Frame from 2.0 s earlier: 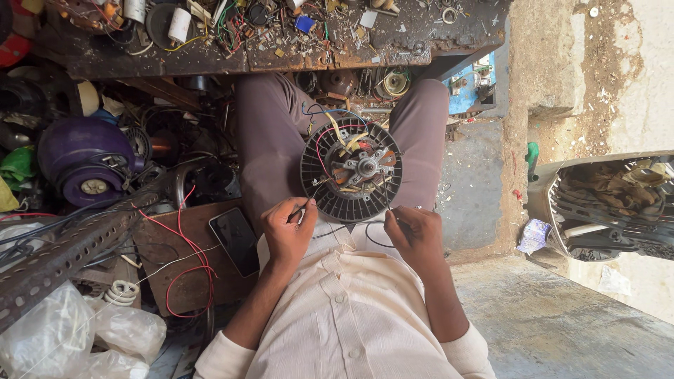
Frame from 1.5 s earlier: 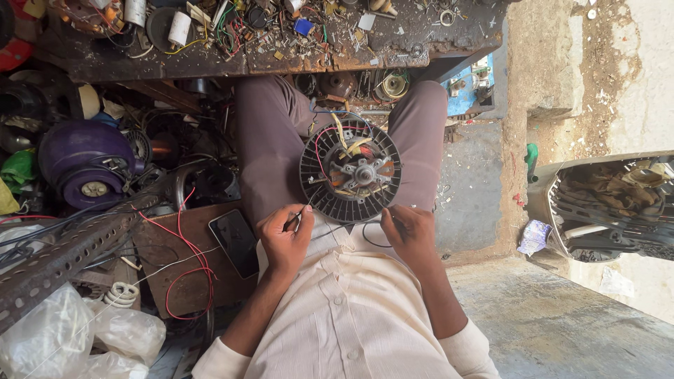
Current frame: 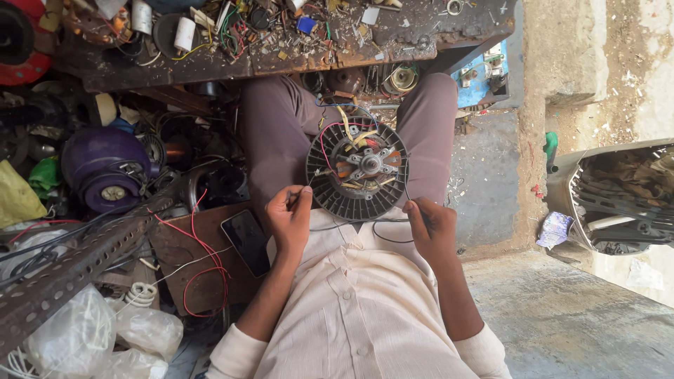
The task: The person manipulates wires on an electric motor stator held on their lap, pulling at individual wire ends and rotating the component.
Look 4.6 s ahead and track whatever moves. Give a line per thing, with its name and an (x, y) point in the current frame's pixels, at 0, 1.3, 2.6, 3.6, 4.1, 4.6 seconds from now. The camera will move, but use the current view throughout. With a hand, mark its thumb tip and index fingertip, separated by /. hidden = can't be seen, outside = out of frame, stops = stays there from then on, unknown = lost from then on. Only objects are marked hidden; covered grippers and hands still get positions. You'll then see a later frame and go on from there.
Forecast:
black test lead wires: (374, 223) (377, 218) (373, 220) (377, 219) (382, 219) (366, 238)
left hand: (307, 187)/(309, 195) (312, 185)/(312, 187) (312, 189)/(313, 190) (312, 188)/(313, 191) (299, 202)/(303, 205) (363, 234)/(360, 224)
right hand: (410, 203)/(406, 210) (407, 198)/(408, 208) (404, 199)/(408, 210) (405, 199)/(408, 210) (449, 207)/(434, 210) (370, 232)/(364, 226)

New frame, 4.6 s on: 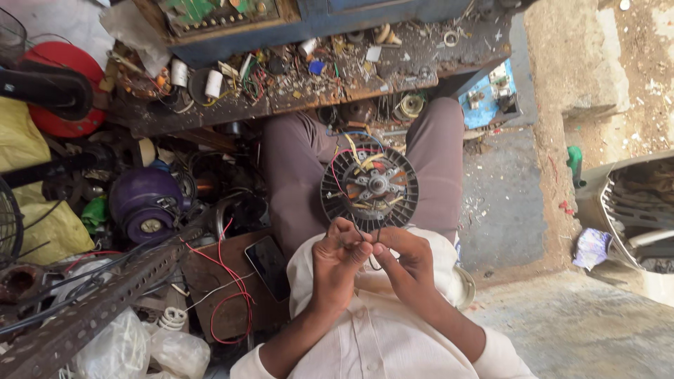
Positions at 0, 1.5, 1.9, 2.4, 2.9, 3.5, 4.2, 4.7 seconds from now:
black test lead wires: (371, 253) (450, 214) (439, 218) (384, 238) (390, 235) (394, 224) (396, 207) (393, 209)
left hand: (367, 249)/(364, 239) (341, 194)/(337, 186) (342, 204)/(336, 192) (352, 245)/(366, 230) (348, 238)/(360, 246) (351, 228)/(353, 229) (351, 222)/(351, 220) (351, 218)/(352, 220)
right hand: (375, 247)/(369, 241) (455, 221)/(440, 223) (444, 227)/(432, 228) (375, 261)/(372, 270) (381, 251)/(376, 258) (430, 213)/(431, 209) (436, 185)/(427, 172) (434, 189)/(424, 176)

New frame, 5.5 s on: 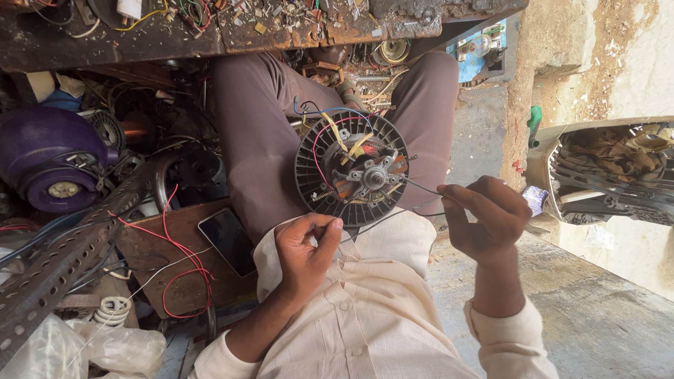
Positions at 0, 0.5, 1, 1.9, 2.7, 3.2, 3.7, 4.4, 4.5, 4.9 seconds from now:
black test lead wires: (395, 214) (400, 214) (400, 215) (400, 213) (400, 214) (400, 212) (399, 212) (396, 212) (389, 211) (399, 195)
left hand: (338, 223)/(339, 226) (338, 223)/(337, 228) (340, 224)/(338, 229) (339, 223)/(338, 228) (340, 222)/(339, 229) (340, 222)/(340, 227) (339, 221)/(339, 225) (331, 224)/(331, 229) (312, 231)/(313, 236) (262, 172)/(267, 177)
right hand: (439, 192)/(442, 187) (429, 205)/(431, 199) (426, 204)/(429, 198) (428, 204)/(430, 197) (427, 204)/(430, 197) (426, 204)/(431, 198) (426, 204)/(430, 198) (434, 198)/(431, 194) (469, 171)/(466, 166) (448, 120)/(447, 114)

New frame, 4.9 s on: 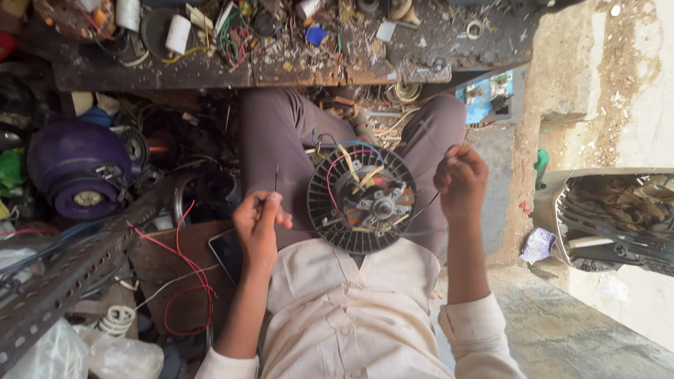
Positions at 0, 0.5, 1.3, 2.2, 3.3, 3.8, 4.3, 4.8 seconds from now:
black test lead wires: (402, 227) (411, 153) (324, 243) (327, 242) (328, 244) (328, 243) (330, 244) (347, 261)
left hand: (276, 196)/(280, 202) (297, 182)/(298, 191) (310, 201)/(308, 212) (315, 204)/(312, 214) (318, 206)/(312, 219) (318, 205)/(312, 218) (308, 212)/(307, 225) (349, 273)/(341, 283)
right hand: (451, 161)/(450, 155) (428, 173)/(427, 164) (427, 168)/(424, 163) (434, 166)/(430, 162) (436, 167)/(433, 161) (436, 169)/(432, 165) stops

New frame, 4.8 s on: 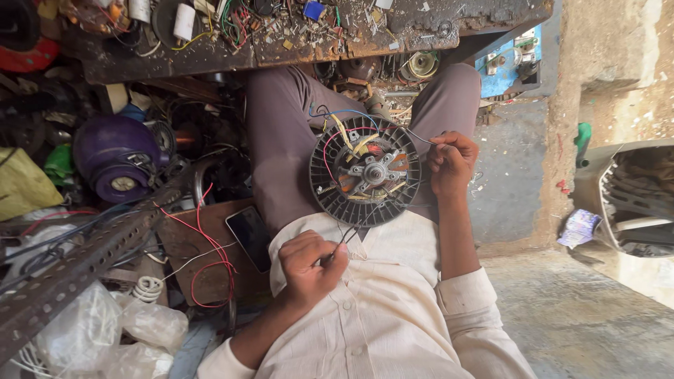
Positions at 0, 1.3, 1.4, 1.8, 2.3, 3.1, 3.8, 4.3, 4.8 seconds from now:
black test lead wires: (347, 237) (351, 213) (350, 214) (352, 213) (396, 220) (392, 224) stops
left hand: (342, 245)/(334, 254) (352, 217)/(343, 228) stops
right hand: (441, 148)/(437, 144) (444, 150)/(441, 146) (446, 150)/(443, 147) (445, 152)/(440, 148) (448, 219)/(443, 210) (432, 222)/(423, 210) (418, 223)/(412, 213) (422, 226)/(414, 213) (426, 223)/(417, 215)

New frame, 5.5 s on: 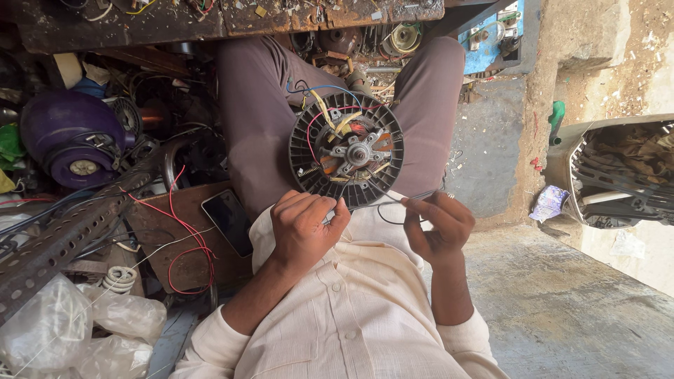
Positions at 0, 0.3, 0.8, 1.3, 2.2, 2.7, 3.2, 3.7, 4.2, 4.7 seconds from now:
black test lead wires: (378, 207) (376, 203) (363, 214) (347, 226) (330, 186) (302, 153) (297, 133) (328, 161) (272, 211) (270, 210)
left hand: (340, 199)/(333, 209) (337, 208)/(327, 214) (300, 223)/(308, 218) (323, 214)/(324, 211) (154, 219)/(179, 207) (20, 269)/(38, 258) (54, 244)/(70, 232) (26, 252)/(51, 247) (105, 210)/(120, 207) (117, 211)/(127, 211)
right hand: (416, 207)/(410, 200) (427, 207)/(427, 201) (446, 227)/(440, 184) (370, 233)/(364, 228) (468, 159)/(470, 152) (576, 50)/(598, 51) (556, 41)/(591, 25) (635, 57)/(669, 49) (399, 190)/(410, 133) (366, 169)/(355, 112)

